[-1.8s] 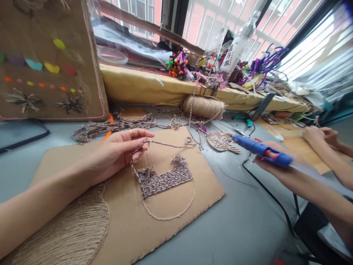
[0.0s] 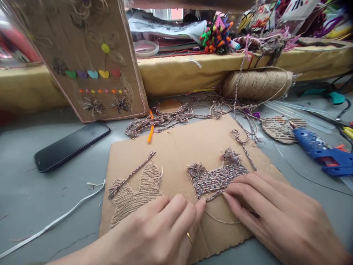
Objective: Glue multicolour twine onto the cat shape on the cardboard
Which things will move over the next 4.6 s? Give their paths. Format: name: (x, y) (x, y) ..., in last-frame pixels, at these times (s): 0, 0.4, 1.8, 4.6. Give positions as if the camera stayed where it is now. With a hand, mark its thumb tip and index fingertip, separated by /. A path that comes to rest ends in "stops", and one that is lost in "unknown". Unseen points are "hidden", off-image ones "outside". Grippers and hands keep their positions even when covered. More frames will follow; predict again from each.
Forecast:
multicolour twine strand: (214, 197) (215, 195) (212, 193) (224, 187)
left hand: (192, 227)/(206, 205) (194, 219)/(208, 205) (187, 201)/(192, 202) unknown
right hand: (233, 196)/(229, 195) (233, 195)/(230, 194) (233, 191)/(231, 192) (286, 190)/(260, 178)

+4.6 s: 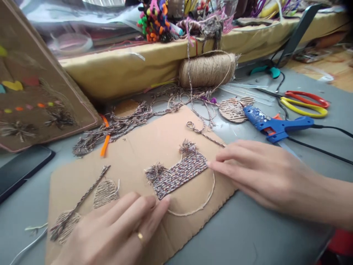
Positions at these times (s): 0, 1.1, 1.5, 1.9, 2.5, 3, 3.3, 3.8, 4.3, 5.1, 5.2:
multicolour twine strand: (188, 180) (175, 188) (180, 137) stops
right hand: (231, 171)/(211, 164) (213, 187)/(190, 179) (193, 196)/(170, 189) (174, 198)/(171, 200) (164, 194)/(156, 196) (160, 195)/(156, 196) (159, 196)/(159, 199) (157, 192)/(160, 195) (157, 186)/(159, 194) (274, 154)/(258, 147) (263, 162)/(246, 156)

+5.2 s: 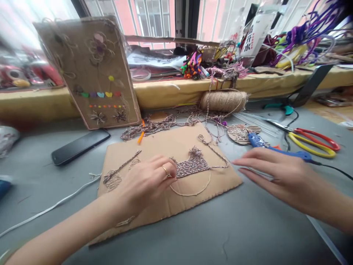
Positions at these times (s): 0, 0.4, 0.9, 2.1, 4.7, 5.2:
blue hot glue gun: (265, 146) (265, 146) (265, 146) (265, 146) (282, 179) (259, 170)
multicolour twine strand: (214, 167) (214, 167) (214, 167) (214, 167) (211, 160) (202, 158)
left hand: (172, 175)/(172, 178) (164, 183)/(174, 177) (160, 181)/(171, 180) (179, 149)/(178, 151) (215, 159)/(212, 158) (198, 156)/(197, 154)
right hand: (246, 170)/(236, 165) (222, 171)/(210, 170) (218, 169)/(210, 171) (316, 146)/(305, 140) (286, 202)/(273, 204) (253, 187)/(259, 199)

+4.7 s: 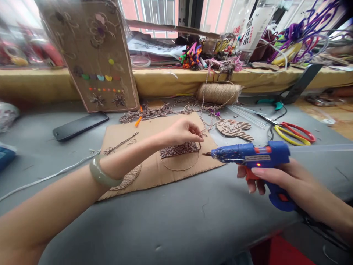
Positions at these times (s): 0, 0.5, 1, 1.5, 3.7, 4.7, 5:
blue hot glue gun: (256, 156) (234, 149) (232, 148) (233, 151) (192, 152) (190, 153) (207, 151)
multicolour twine strand: (200, 141) (194, 140) (192, 139) (192, 139) (190, 135) stops
left hand: (203, 140)/(201, 140) (189, 137)/(188, 137) (188, 137)/(188, 138) (188, 138)/(187, 138) (186, 136)/(188, 137) stops
right hand: (252, 166)/(246, 175) (230, 159)/(236, 172) (226, 157)/(241, 174) (226, 160)/(246, 175) (192, 165)/(203, 174) (189, 164)/(201, 172) (203, 164)/(219, 174)

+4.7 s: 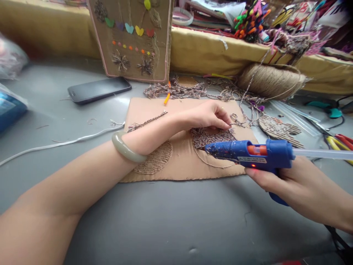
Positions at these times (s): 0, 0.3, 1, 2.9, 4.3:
blue hot glue gun: (254, 154) (273, 156) (318, 158) (307, 158) (304, 140)
multicolour twine strand: (232, 129) (232, 129) (233, 128) (232, 128) (242, 155)
left hand: (230, 128)/(232, 130) (231, 129)/(233, 131) (231, 129)/(230, 130) (231, 130)/(229, 130) (234, 156)/(239, 160)
right hand: (246, 167)/(256, 179) (261, 170)/(276, 186) (299, 169)/(305, 183) (293, 167)/(303, 178) (263, 152)/(247, 149)

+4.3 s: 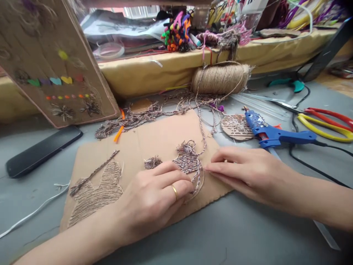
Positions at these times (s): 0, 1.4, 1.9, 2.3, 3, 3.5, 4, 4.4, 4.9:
multicolour twine strand: (196, 184) (188, 171) (189, 174) (187, 175) (167, 181) (163, 183) (166, 183) (156, 185) (149, 184)
left hand: (186, 190)/(194, 192) (174, 169)/(183, 164) (172, 172)/(180, 175) (172, 177)/(174, 183) (150, 185)/(149, 192) (147, 185)/(146, 193) (147, 186)/(145, 194) (146, 186)/(145, 193) (140, 187)/(140, 190)
right hand: (219, 171)/(205, 169) (220, 173)/(208, 174) (219, 174)/(206, 172) (219, 176)/(204, 174) (215, 174)/(203, 173) (201, 170)/(196, 169) (185, 171)/(193, 170) (180, 184)/(169, 181) (171, 190)/(163, 189)

